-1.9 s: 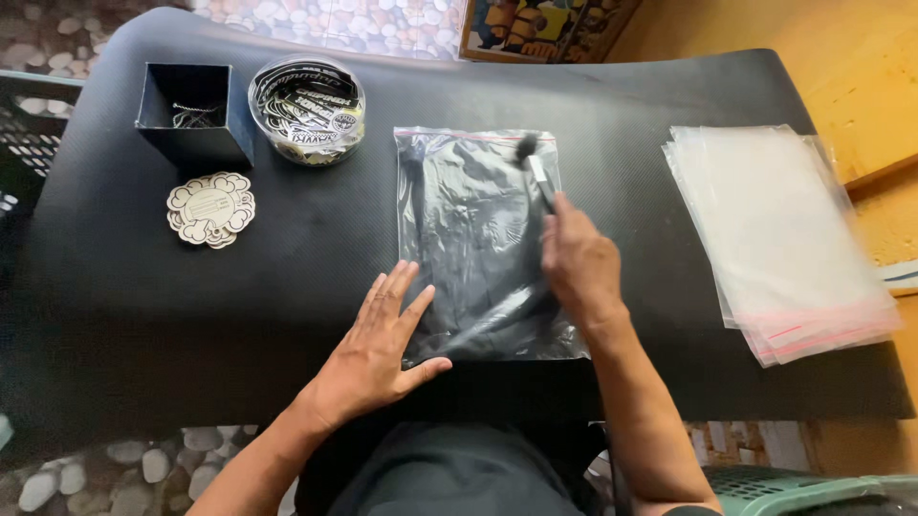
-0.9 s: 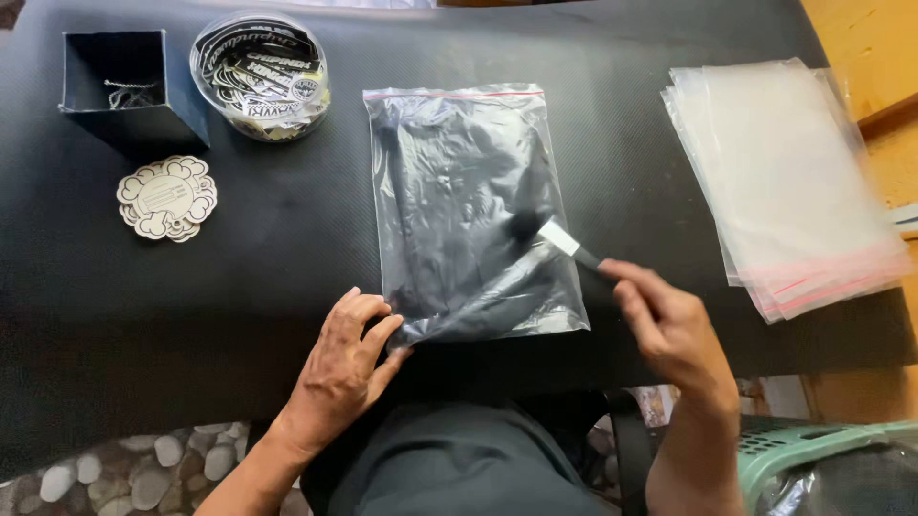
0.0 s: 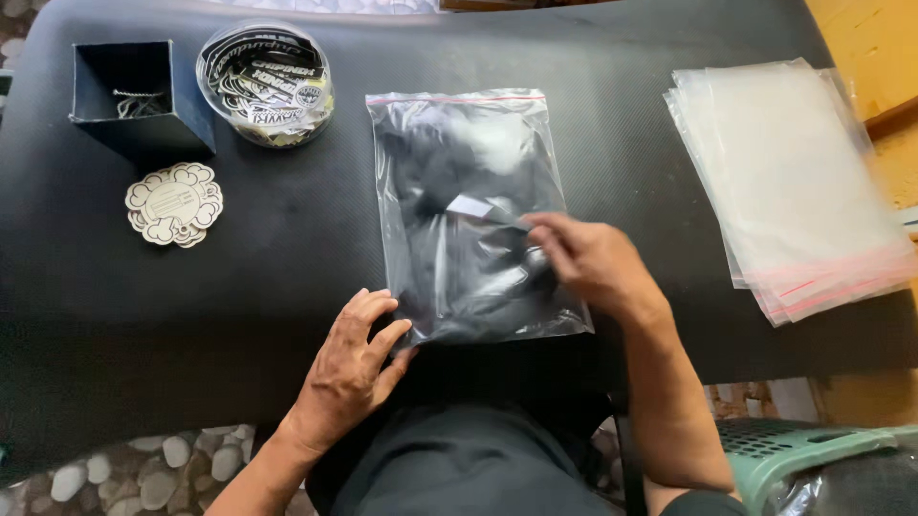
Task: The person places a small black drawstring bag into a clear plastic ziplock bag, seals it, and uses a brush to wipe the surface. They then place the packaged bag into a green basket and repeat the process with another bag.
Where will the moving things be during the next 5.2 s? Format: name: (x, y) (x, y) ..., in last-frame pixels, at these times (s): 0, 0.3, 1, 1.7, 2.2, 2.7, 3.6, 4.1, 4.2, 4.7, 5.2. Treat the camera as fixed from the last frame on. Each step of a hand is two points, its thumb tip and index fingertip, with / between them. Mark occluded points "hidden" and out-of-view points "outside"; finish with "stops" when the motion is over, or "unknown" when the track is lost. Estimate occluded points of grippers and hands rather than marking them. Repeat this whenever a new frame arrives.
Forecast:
black pouch in clear ziplock bag: (476, 218) (476, 218) (476, 218) (615, 176) (498, 235) (498, 235) (498, 235) (503, 235) (503, 235) (461, 231) (605, 221)
black makeup brush: (502, 218) (507, 313) (668, 204) (668, 204) (668, 204) (603, 161) (677, 200) stops
left hand: (412, 345)/(406, 322) (411, 347)/(403, 323) (419, 350)/(407, 311) (436, 368)/(413, 312) (433, 368)/(429, 330) (427, 362)/(428, 355) (437, 380)/(419, 366) (423, 277)/(393, 242) (429, 269)/(396, 233) (369, 218)/(356, 193) (481, 180)/(475, 174)
right hand: (537, 236)/(527, 226) (563, 328)/(542, 312) (579, 242)/(588, 223) (620, 176)/(643, 114) (648, 212)/(681, 188) (605, 186)/(617, 162) (677, 229)/(690, 217) (574, 232)/(591, 214) (570, 230)/(586, 211) (542, 226)/(553, 228) (689, 229)/(692, 234)

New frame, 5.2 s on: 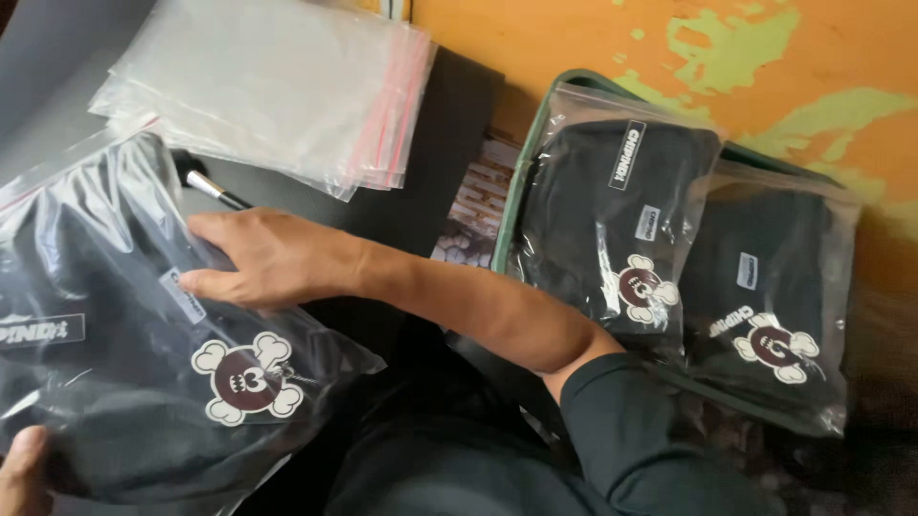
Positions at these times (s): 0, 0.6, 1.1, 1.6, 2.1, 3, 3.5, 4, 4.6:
black pouch in clear ziplock bag: (143, 344) (530, 233) (640, 229) (600, 209) (542, 268) hidden hidden hidden hidden
left hand: (40, 427)/(44, 416) (436, 240)/(420, 204) (581, 310)/(573, 242) (519, 333)/(500, 263) (185, 509)/(131, 497) outside outside outside outside
right hand: (182, 285)/(217, 261) (596, 231)/(598, 218) (674, 222)/(741, 162) (604, 167)/(626, 116) (361, 237)/(321, 191) outside outside outside outside

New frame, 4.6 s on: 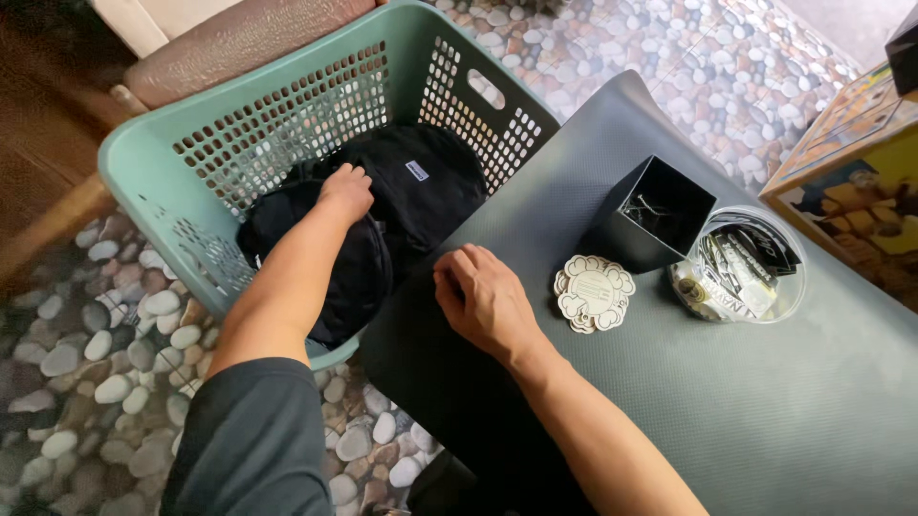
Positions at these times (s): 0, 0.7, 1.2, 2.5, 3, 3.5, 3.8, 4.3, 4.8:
black pouch with white label: (337, 265) (307, 184) (542, 231) (829, 472) (861, 504) stops
left hand: (361, 200)/(363, 201) (261, 145)/(276, 125) (426, 209)/(479, 84) outside/(778, 494) outside outside/(785, 514) outside/(788, 515) outside/(792, 512) outside/(782, 511)
right hand: (433, 278)/(441, 273) (441, 285)/(448, 273) (723, 429)/(781, 352) outside outside outside outside (837, 305)/(833, 297) (651, 189)/(656, 194)

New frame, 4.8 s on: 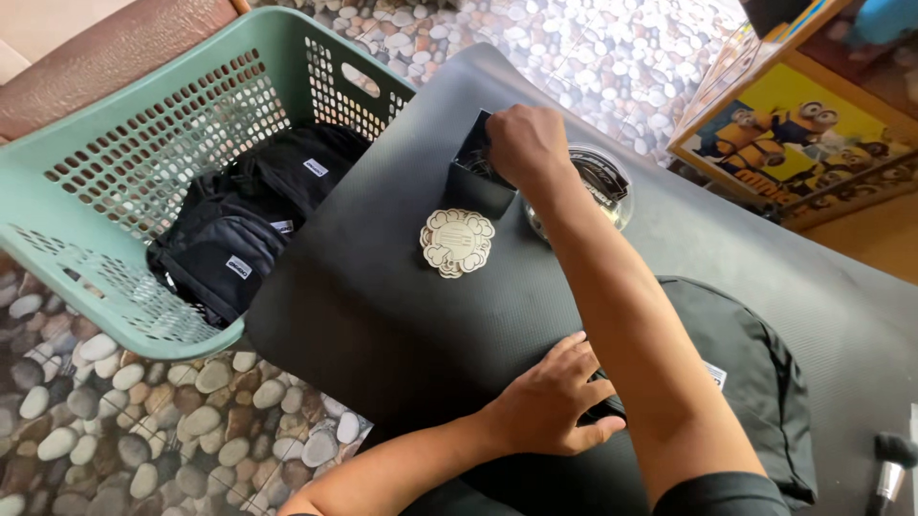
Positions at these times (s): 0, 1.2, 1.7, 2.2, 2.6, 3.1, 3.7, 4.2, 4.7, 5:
skull-and-crossbones hang tag: (458, 239) (460, 235) (506, 244) (715, 314) (765, 311) (738, 291) (745, 307) (748, 313) stops
thin tag fastener string: hidden (537, 119) (647, 230) (734, 328) (745, 327) (760, 326) (744, 327) hidden hidden hidden
left hand: (620, 424)/(619, 388) (482, 268)/(447, 202) (537, 289)/(505, 208) (727, 366)/(740, 277) (740, 349)/(762, 316) (713, 286)/(712, 278) (708, 302)/(714, 292) (710, 313)/(715, 301) (712, 323)/(722, 309) (712, 326)/(725, 311)
right hand: (504, 145)/(509, 148) (550, 83)/(550, 90) (665, 205)/(663, 207) (760, 325)/(740, 313) (758, 328)/(755, 322) (758, 335)/(781, 322) (750, 335)/(758, 328) (746, 332)/(748, 334) (736, 333)/(739, 337) (733, 334)/(736, 337)

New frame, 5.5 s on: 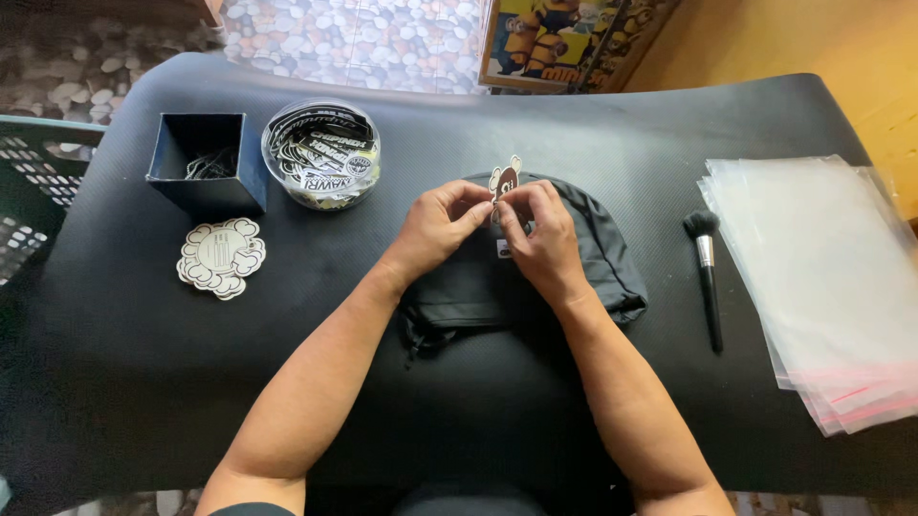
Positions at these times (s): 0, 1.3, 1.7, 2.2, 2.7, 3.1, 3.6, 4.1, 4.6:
skull-and-crossbones hang tag: (505, 185) (488, 215) (472, 240) (463, 259) (453, 265) (452, 269) (448, 266) stops
thin tag fastener string: hidden (470, 239) (463, 274) hidden hidden hidden hidden hidden hidden
left hand: (488, 206)/(493, 193) (469, 241)/(461, 240) (418, 331)/(411, 314) (425, 338)/(414, 340) (416, 315)/(412, 324) (415, 317)/(414, 322) (408, 311)/(409, 310) (416, 301)/(415, 308) (417, 301)/(419, 296)
right hand: (501, 203)/(504, 200) (479, 248)/(479, 241) (466, 276)/(472, 264) (458, 287)/(463, 284) (439, 312)/(440, 297) (434, 294)/(444, 292) (435, 292)/(432, 285) (424, 315)/(425, 297) (423, 298)/(431, 290)

